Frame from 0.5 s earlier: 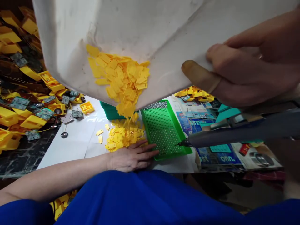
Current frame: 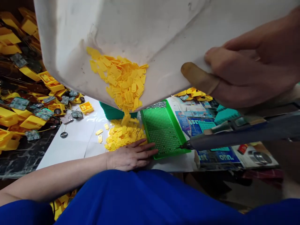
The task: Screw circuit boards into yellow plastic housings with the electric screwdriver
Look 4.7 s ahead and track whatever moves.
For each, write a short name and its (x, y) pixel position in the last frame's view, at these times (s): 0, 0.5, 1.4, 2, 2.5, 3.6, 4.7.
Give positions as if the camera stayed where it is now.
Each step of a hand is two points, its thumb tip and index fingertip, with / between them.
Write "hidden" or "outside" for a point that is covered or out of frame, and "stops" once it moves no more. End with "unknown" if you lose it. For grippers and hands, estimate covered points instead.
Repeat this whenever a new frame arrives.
white plastic tub: hidden hidden (171, 40) (150, 76) (150, 80) stops
heap of small yellow covers: hidden (124, 134) (120, 131) (123, 131) (131, 132) (124, 133) (124, 133)
small circuit board with wired speaker: hidden hidden hidden hidden hidden (86, 158) (74, 149)
left hand: (144, 166)/(150, 161) (140, 161)/(150, 156) (138, 149)/(144, 138) (133, 166)/(145, 162) (122, 143)/(131, 139) (61, 165)/(68, 143) (59, 168)/(70, 153)

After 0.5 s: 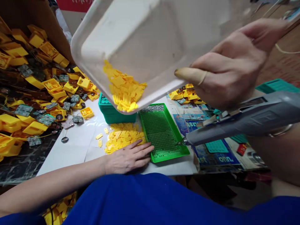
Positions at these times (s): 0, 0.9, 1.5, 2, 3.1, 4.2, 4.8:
white plastic tub: hidden (165, 50) (147, 82) (148, 86) stops
heap of small yellow covers: (124, 137) (120, 134) (123, 135) (130, 135) (124, 137) stops
yellow plastic housing: hidden hidden hidden hidden (64, 164) (62, 166) (70, 172)
small circuit board with wired speaker: hidden hidden hidden hidden (87, 161) (75, 153) (79, 158)
left hand: (140, 164)/(150, 159) (138, 152)/(143, 141) (133, 170)/(145, 165) (122, 147)/(131, 142) (63, 168)/(70, 147) (60, 173)/(71, 157) (70, 183)/(73, 166)

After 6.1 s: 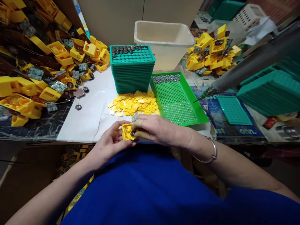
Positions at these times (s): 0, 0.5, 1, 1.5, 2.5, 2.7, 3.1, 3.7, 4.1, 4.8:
yellow plastic housing: (128, 131) (129, 124) (131, 122) (129, 121) (120, 124) (121, 125) (123, 124) (125, 125) (124, 124) (123, 134)
small circuit board with wired speaker: (135, 117) (136, 111) (139, 109) (135, 108) (121, 113) (122, 113) (120, 113) (130, 118) (131, 119) (134, 121)
left hand: (134, 141)/(131, 124) (138, 130)/(130, 118) (137, 127)/(133, 115) (135, 127)/(131, 115) (124, 128)/(120, 118) (124, 129)/(121, 118) (127, 128)/(123, 116) (133, 130)/(130, 118) (133, 127)/(129, 118) (120, 137)/(127, 125)
right hand: (133, 135)/(133, 133) (138, 128)/(132, 128) (140, 126)/(133, 123) (136, 125)/(136, 126) (135, 126)/(137, 126) (139, 124)/(140, 126) (129, 119)/(131, 124) (132, 128)/(131, 128) (130, 129)/(130, 129) (145, 128)/(136, 126)

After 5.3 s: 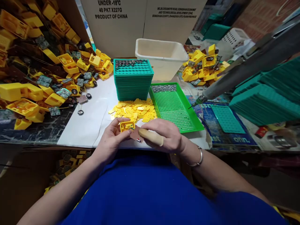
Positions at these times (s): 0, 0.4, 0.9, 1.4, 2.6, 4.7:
yellow plastic housing: (127, 126) (130, 128) (134, 132) (134, 130) (156, 130) (155, 131)
small circuit board with wired speaker: (135, 134) (133, 139) (134, 133) (134, 130) (156, 130) (155, 131)
left hand: (133, 130)/(129, 121) (136, 131)/(133, 121) (132, 132)/(138, 124) (139, 133)/(140, 125) (158, 127)/(158, 125) (159, 129)/(157, 125)
right hand: (145, 137)/(141, 133) (140, 142)/(135, 139) (137, 132)/(130, 128) (135, 133)/(137, 134) (204, 74)/(195, 82) (206, 86)/(186, 90)

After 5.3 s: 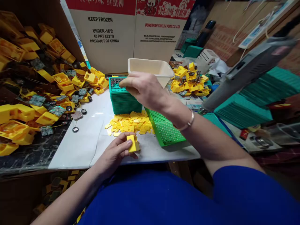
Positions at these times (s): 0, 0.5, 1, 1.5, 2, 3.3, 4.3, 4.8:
yellow plastic housing: (133, 144) (122, 140) (118, 140) (121, 138) (120, 138) (123, 140) (124, 141) (97, 156)
left hand: (135, 140)/(136, 136) (122, 138)/(123, 132) (127, 144)/(119, 130) (129, 144)/(122, 130) (127, 144)/(119, 130) (126, 142)/(122, 132) (130, 146)/(126, 135) (99, 152)/(101, 147)
right hand: (124, 87)/(117, 90) (117, 80)/(114, 83) (118, 138)/(117, 138) (123, 137)/(124, 137) (124, 138)/(124, 137) (125, 129)/(123, 128) (126, 141)/(128, 140) (110, 133)/(111, 132)

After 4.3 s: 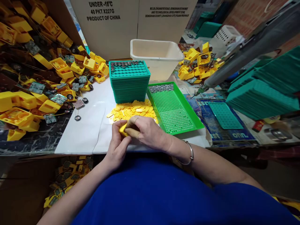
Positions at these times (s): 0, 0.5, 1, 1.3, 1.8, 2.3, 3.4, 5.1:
grey electric screwdriver: (248, 49) (248, 49) (248, 49) (248, 49) (248, 49) (248, 49) (242, 60) hidden
yellow plastic housing: (124, 130) (98, 144) (107, 138) (125, 136) (140, 131) (141, 135) (151, 133) (148, 133)
small yellow battery cover: hidden hidden (118, 122) (131, 130) (140, 130) (142, 130) (151, 130) (148, 129)
left hand: (131, 135)/(127, 124) (99, 140)/(101, 135) (108, 133)/(110, 130) (127, 132)/(129, 129) (144, 133)/(145, 126) (139, 130)/(145, 127) (158, 129)/(155, 129) (152, 128)/(152, 127)
right hand: (126, 130)/(128, 129) (111, 122)/(112, 121) (118, 124)/(115, 124) (135, 137)/(133, 136) (141, 131)/(143, 127) (167, 114)/(169, 103) (204, 73)/(191, 79) unknown

